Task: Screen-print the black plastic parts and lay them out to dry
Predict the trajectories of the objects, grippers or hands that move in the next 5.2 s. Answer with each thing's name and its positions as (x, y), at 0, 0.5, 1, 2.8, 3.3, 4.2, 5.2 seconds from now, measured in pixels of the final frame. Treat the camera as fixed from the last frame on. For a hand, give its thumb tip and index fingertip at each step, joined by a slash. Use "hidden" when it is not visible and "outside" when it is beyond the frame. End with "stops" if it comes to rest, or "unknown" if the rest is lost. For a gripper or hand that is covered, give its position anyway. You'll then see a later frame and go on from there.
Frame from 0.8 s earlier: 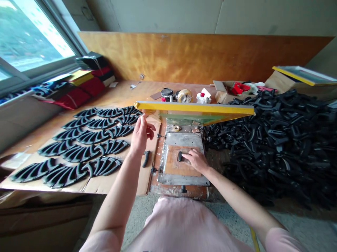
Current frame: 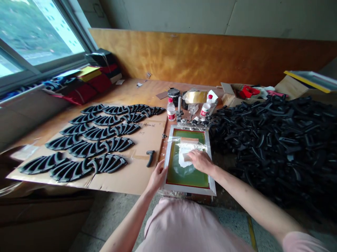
yellow-edged printing screen: (189, 158) (189, 158) (200, 135) (193, 156) (189, 159) (196, 149) (208, 118)
wooden squeegee: (189, 155) (191, 164) (194, 118) (194, 118) (190, 160) (193, 126) (193, 126)
left hand: (167, 167)/(165, 161) (167, 167)/(165, 161) (155, 126)/(165, 126) (162, 150)/(165, 151) (168, 163)/(166, 157) (159, 142)/(166, 141) (145, 161)/(145, 167)
right hand: (191, 158)/(189, 159) (191, 165)/(188, 164) (210, 141)/(211, 145) (216, 147)/(211, 149) (194, 161)/(190, 162) (216, 128)/(215, 128) (219, 161)/(222, 157)

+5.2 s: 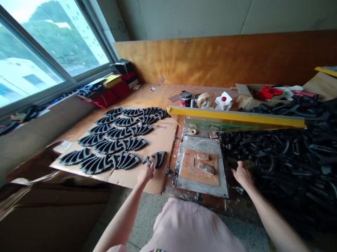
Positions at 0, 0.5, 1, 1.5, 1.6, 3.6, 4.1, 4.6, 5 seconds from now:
yellow-edged printing screen: (224, 122) (224, 122) (202, 162) (200, 161) (200, 161) (208, 120) (213, 119) (202, 161) (200, 161)
wooden squeegee: (205, 129) (205, 129) (205, 129) (202, 168) (202, 170) hidden hidden (203, 139) (199, 147)
black plastic part: hidden (200, 162) hidden hidden hidden hidden hidden (147, 165) (147, 165)
black plastic part: hidden hidden hidden hidden hidden (263, 155) (200, 162) hidden hidden
left hand: (157, 161)/(157, 166) (166, 129)/(171, 128) (175, 164)/(177, 160) (179, 169)/(177, 163) (179, 169)/(176, 163) unknown
right hand: (234, 166)/(237, 163) (205, 164)/(199, 161) (231, 150)/(228, 146) (207, 167)/(201, 169) (206, 168)/(202, 170) (259, 159)/(259, 154) (206, 165)/(200, 161) unknown

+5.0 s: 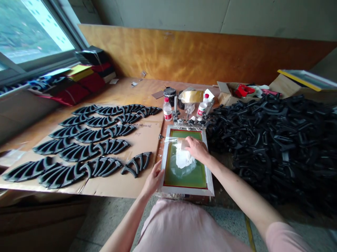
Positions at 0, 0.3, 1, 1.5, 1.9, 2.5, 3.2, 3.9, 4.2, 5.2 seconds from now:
yellow-edged printing screen: (186, 158) (186, 158) (189, 159) (203, 124) (203, 124) (203, 124) (203, 124) (203, 124) (203, 124) (187, 160)
wooden squeegee: (184, 145) (186, 166) (190, 110) (190, 110) (190, 110) (190, 110) (190, 110) (190, 110) (190, 110) (188, 141)
black plastic part: (147, 160) (147, 160) (147, 160) (147, 160) (147, 160) (147, 160) (148, 162) (157, 120) (155, 119) (155, 122)
black plastic part: (142, 161) (142, 161) (142, 161) (142, 161) (142, 161) (142, 161) (141, 162) (152, 119) (150, 118) (152, 122)
black plastic part: (136, 164) (136, 164) (136, 164) (136, 164) (136, 164) (136, 164) (134, 164) (148, 119) (146, 118) (148, 122)
black plastic part: (130, 169) (130, 169) (130, 169) (130, 169) (130, 169) (130, 169) (126, 168) (143, 120) (141, 119) (144, 123)
black plastic part: hidden hidden hidden (187, 159) (147, 173) (135, 174) (120, 176) (139, 124) (136, 123) (139, 124)
left hand: (165, 170)/(162, 162) (165, 170)/(162, 162) (158, 159)/(161, 156) (160, 132)/(166, 132) (148, 168)/(151, 170) unknown
right hand: (187, 149)/(185, 142) (192, 164)/(187, 166) (198, 131)/(198, 122) (191, 159)/(194, 159) (215, 159)/(215, 155) (248, 156)/(246, 148) (182, 168)/(177, 160) unknown

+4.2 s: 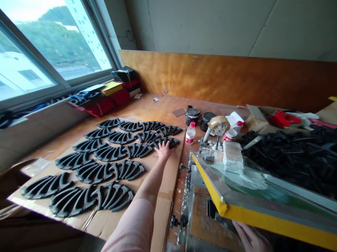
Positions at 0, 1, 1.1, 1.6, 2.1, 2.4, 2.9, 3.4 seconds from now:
yellow-edged printing screen: (261, 190) (220, 215) (218, 212) (218, 212) (236, 231) (288, 209) (294, 208) (294, 208)
wooden squeegee: (233, 154) (227, 193) (223, 194) (223, 217) (228, 185) stops
black plastic part: (175, 142) (184, 157) stops
black plastic part: (172, 142) (179, 156) stops
black plastic part: (167, 141) (174, 154) stops
black plastic part: (161, 141) (169, 154) stops
black plastic part: (156, 144) (163, 155) stops
black plastic part: (215, 211) hidden hidden hidden hidden (222, 214) (207, 228) (213, 229)
left hand: (173, 149)/(170, 142) (192, 224)/(183, 202) (190, 220)/(183, 201) (189, 220)/(184, 203) (193, 226)/(191, 208) (202, 183)/(208, 172) (215, 237)/outside (209, 244)/(211, 239)
right hand: (237, 232)/(229, 217) (231, 193)/(231, 176) (222, 196)/(220, 185) (229, 223)/(222, 224) (236, 181)/(238, 163) (244, 196)/(247, 200) (209, 241)/(207, 243) (225, 239)/(224, 231)

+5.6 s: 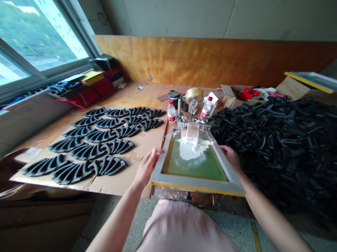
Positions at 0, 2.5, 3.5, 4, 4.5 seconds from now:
yellow-edged printing screen: (194, 155) (194, 118) (196, 145) (189, 161) (189, 161)
wooden squeegee: (193, 132) (193, 132) (193, 132) (193, 132) (192, 163)
black plastic part: hidden (236, 180) (186, 169) hidden hidden
left hand: (157, 150)/(164, 149) (148, 161)/(145, 168) (155, 137)/(165, 138) (168, 165)/(165, 157) (168, 166)/(165, 160)

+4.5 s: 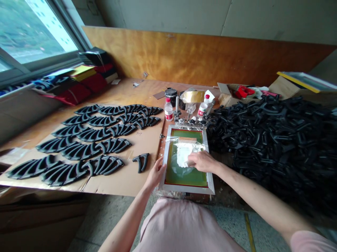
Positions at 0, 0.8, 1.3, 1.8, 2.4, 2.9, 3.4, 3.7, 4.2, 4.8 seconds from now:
yellow-edged printing screen: (187, 158) (199, 134) (205, 115) (205, 115) (205, 116) (188, 158) (186, 158) (187, 158) (192, 151) (190, 116)
wooden squeegee: (191, 160) (191, 118) (191, 118) (191, 118) (191, 118) (191, 118) (188, 161) (186, 164) (189, 128) hidden
black plastic part: hidden (190, 158) (170, 165) (132, 165) stops
black plastic part: hidden hidden hidden hidden (186, 158) hidden hidden hidden hidden (171, 168)
left hand: (166, 164)/(163, 158) (155, 126)/(164, 125) (174, 166)/(178, 172) (139, 164)/(139, 171) (150, 113)/(165, 118) (165, 163)/(164, 157) (166, 166)/(163, 159) (167, 165)/(164, 159) (156, 146)/(163, 146) (179, 165)/(185, 172)
right hand: (191, 162)/(190, 163) (208, 139)/(209, 142) (179, 169)/(179, 169) (218, 162)/(214, 156) (187, 160)/(182, 156) (211, 140)/(211, 135) (193, 160)/(188, 162) (190, 163)/(186, 164) (209, 124)/(208, 123) (178, 167)/(181, 167)

